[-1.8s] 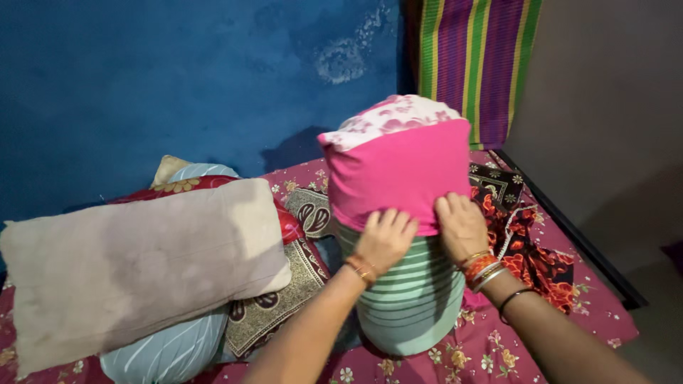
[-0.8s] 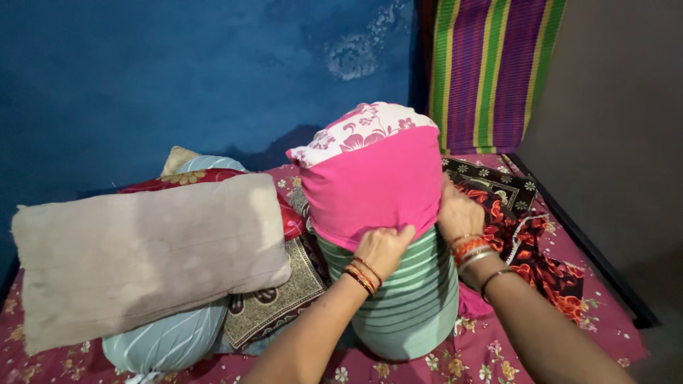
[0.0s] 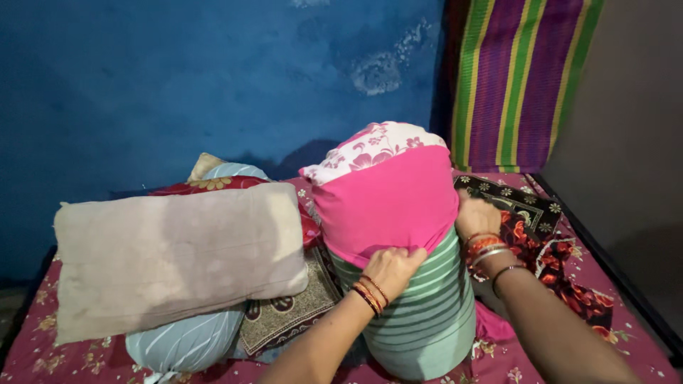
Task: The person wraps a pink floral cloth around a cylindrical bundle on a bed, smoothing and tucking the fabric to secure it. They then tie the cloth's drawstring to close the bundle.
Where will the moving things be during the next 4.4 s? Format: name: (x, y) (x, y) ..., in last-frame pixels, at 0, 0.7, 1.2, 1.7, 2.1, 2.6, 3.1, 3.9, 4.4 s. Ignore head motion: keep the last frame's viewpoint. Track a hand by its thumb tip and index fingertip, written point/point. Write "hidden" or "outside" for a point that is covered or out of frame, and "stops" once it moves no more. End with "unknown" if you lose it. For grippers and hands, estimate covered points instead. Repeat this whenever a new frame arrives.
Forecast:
pink cloth cover with white floral panel: (384, 192) (381, 197) (391, 197) (374, 193) (374, 196) (366, 198) (364, 199) (362, 189) (362, 198)
green striped bolster pillow: (411, 299) (410, 297) (405, 301) (400, 289) (401, 281) (391, 278) (383, 277) (383, 279) (391, 291)
left hand: (406, 263)/(414, 256) (372, 262)/(376, 253) (367, 250)/(361, 239) (382, 231)/(377, 204) (386, 228)/(386, 226) (371, 221)/(367, 222) (376, 242)/(362, 235) (366, 228)/(363, 225) (380, 250)/(373, 241)
right hand: (462, 201)/(461, 196) (446, 224)/(442, 218) (404, 241)/(414, 238) (394, 236)/(395, 232) (427, 206)/(422, 205) (402, 152)/(400, 142) (451, 195)/(449, 193) (359, 275)/(361, 241) (371, 267)/(373, 251)

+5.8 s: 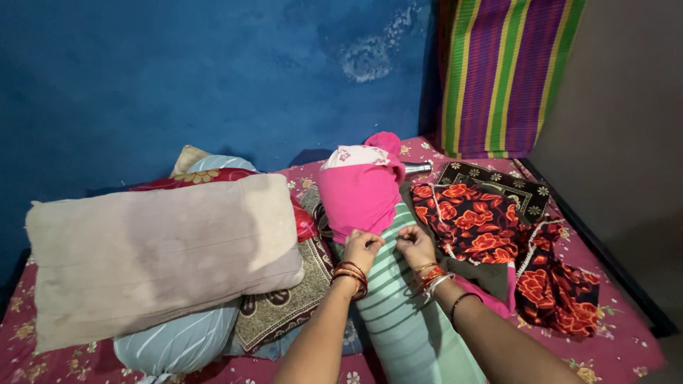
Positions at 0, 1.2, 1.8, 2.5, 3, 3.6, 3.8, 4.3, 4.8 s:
left hand: (381, 243)/(381, 241) (382, 245)/(381, 241) (381, 246)/(380, 241) (374, 237)/(368, 226) (379, 230)/(377, 225) (376, 228)/(372, 226) (377, 228)/(371, 228) (377, 230)/(370, 231) (373, 223)/(365, 218)
right hand: (398, 242)/(400, 234) (397, 242)/(401, 243) (399, 244)/(401, 242) (392, 247)/(389, 243) (387, 233)/(394, 229) (389, 232)/(394, 228) (389, 231)/(393, 229) (389, 231)/(392, 229) (373, 270)/(374, 227)

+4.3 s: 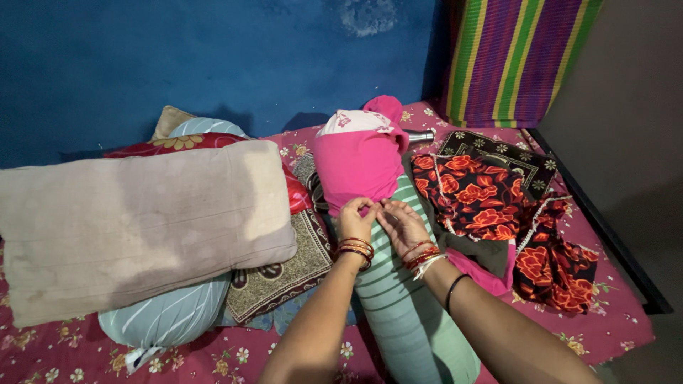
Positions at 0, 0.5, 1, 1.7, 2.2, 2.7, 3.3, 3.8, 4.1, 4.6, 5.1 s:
pink cloth cover with white floral panel: (359, 156) (358, 151) (358, 165) (339, 164) (326, 162) (328, 172) (323, 172) (323, 172) (327, 163) (357, 135) (358, 140)
green striped bolster pillow: (395, 269) (395, 267) (392, 274) (377, 270) (363, 265) (362, 282) (367, 283) (371, 284) (370, 264) (392, 239) (393, 242)
left hand: (378, 205)/(371, 206) (374, 197)/(365, 192) (381, 221)/(380, 218) (362, 228)/(347, 223) (350, 199)/(343, 193) (356, 227)/(355, 227) (363, 233)/(347, 227) (357, 224)/(346, 229) (344, 211)/(332, 218) (345, 186)/(341, 181) (381, 157)/(377, 162)
right hand: (391, 206)/(394, 204) (373, 247)/(375, 203) (375, 248)/(381, 218) (360, 224)/(387, 189) (328, 237)/(347, 200) (332, 247)/(338, 226) (377, 212)/(391, 204) (392, 209)/(393, 215) (407, 207)/(403, 207) (398, 186)/(402, 189) (377, 203)/(380, 176)

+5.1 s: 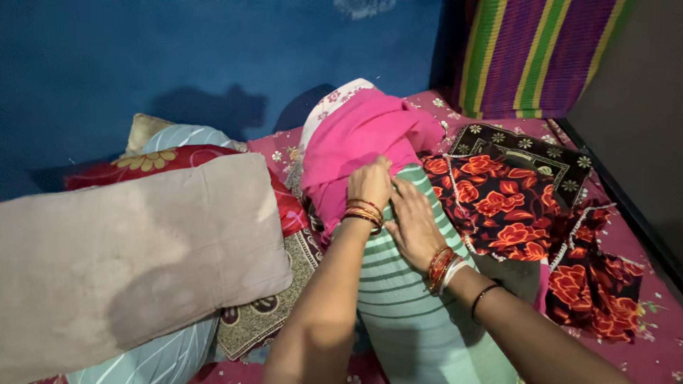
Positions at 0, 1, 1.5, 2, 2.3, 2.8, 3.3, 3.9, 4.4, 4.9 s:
pink cloth cover with white floral panel: (361, 142) (359, 164) (359, 150) (356, 166) (353, 163) (327, 172) (332, 185) (332, 175) (341, 187) (348, 182)
green striped bolster pillow: (406, 267) (417, 270) (426, 269) (418, 274) (413, 273) (386, 297) (373, 303) (370, 302) (387, 313) (380, 305)
left hand: (389, 163)/(384, 167) (427, 227)/(399, 225) (425, 224)/(409, 219) (417, 220)/(401, 224) (396, 208)/(382, 216) (378, 210)/(375, 213) (397, 261)/(389, 260) (346, 252)/(328, 244) (369, 274)/(355, 275) (358, 201)/(343, 186)
right hand: (386, 224)/(388, 191) (447, 180)/(443, 180) (372, 57)/(372, 21) (410, 185)/(418, 168) (399, 230)/(420, 191) (360, 287)/(361, 238) (364, 271)/(364, 271) (347, 257)/(359, 234) (376, 246)/(388, 230) (364, 272)/(360, 230)

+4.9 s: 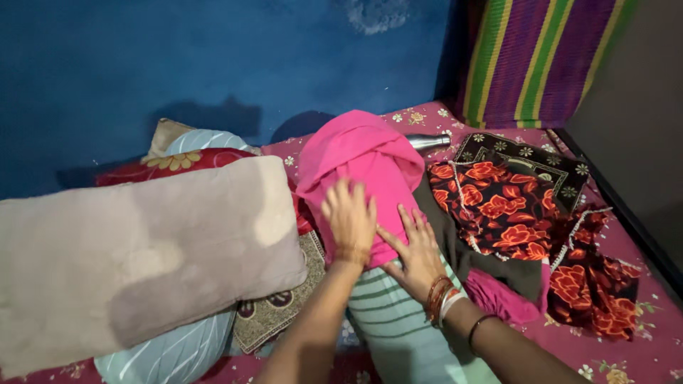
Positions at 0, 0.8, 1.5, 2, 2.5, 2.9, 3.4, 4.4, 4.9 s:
pink cloth cover with white floral panel: (365, 181) (351, 174) (357, 192) (356, 193) (374, 162) (379, 169) (377, 174) (376, 185) (372, 184)
green striped bolster pillow: (397, 297) (384, 291) (403, 302) (413, 295) (418, 268) (428, 279) (430, 274) (426, 288) (421, 286)
left hand: (374, 199)/(360, 186) (303, 137)/(291, 141) (380, 272)/(369, 262) (380, 274)/(364, 281) (365, 229)/(361, 237) (400, 233)/(391, 224) (412, 226)/(403, 219) (416, 254)/(405, 249) (404, 266)/(396, 269)
right hand: (381, 266)/(377, 226) (377, 269)/(381, 225) (394, 264)/(404, 254) (419, 273)/(439, 239) (408, 289)/(435, 224) (398, 291)/(407, 239) (387, 289)/(404, 244) (415, 283)/(430, 231) (401, 276)/(411, 241)

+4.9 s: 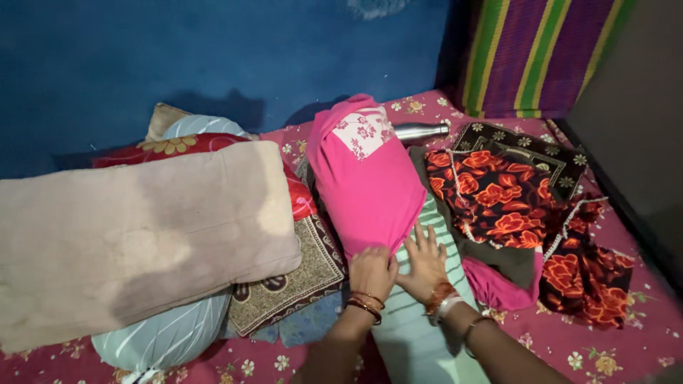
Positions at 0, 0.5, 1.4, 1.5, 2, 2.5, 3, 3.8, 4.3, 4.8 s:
pink cloth cover with white floral panel: (365, 176) (369, 179) (350, 196) (347, 194) (339, 173) (348, 167) (349, 164) (348, 187) (354, 183) (368, 179)
green striped bolster pillow: (411, 277) (405, 278) (401, 283) (400, 283) (391, 269) (395, 273) (398, 271) (403, 290) (412, 292) (419, 278)
left hand: (394, 257)/(387, 260) (427, 227)/(422, 224) (392, 270)/(370, 273) (386, 264)/(366, 270) (344, 256)/(340, 261) (369, 210)/(363, 209) (399, 214)/(383, 205) (408, 243)/(399, 243) (414, 241)/(405, 253) (395, 258)/(383, 258)
right hand: (392, 268)/(403, 234) (430, 227)/(439, 209) (429, 233)/(428, 236) (428, 231)/(430, 232) (420, 220)/(417, 227) (395, 240)/(403, 245) (386, 248)/(393, 247) (395, 283)/(398, 258) (397, 281)/(400, 253) (405, 256)/(423, 221)

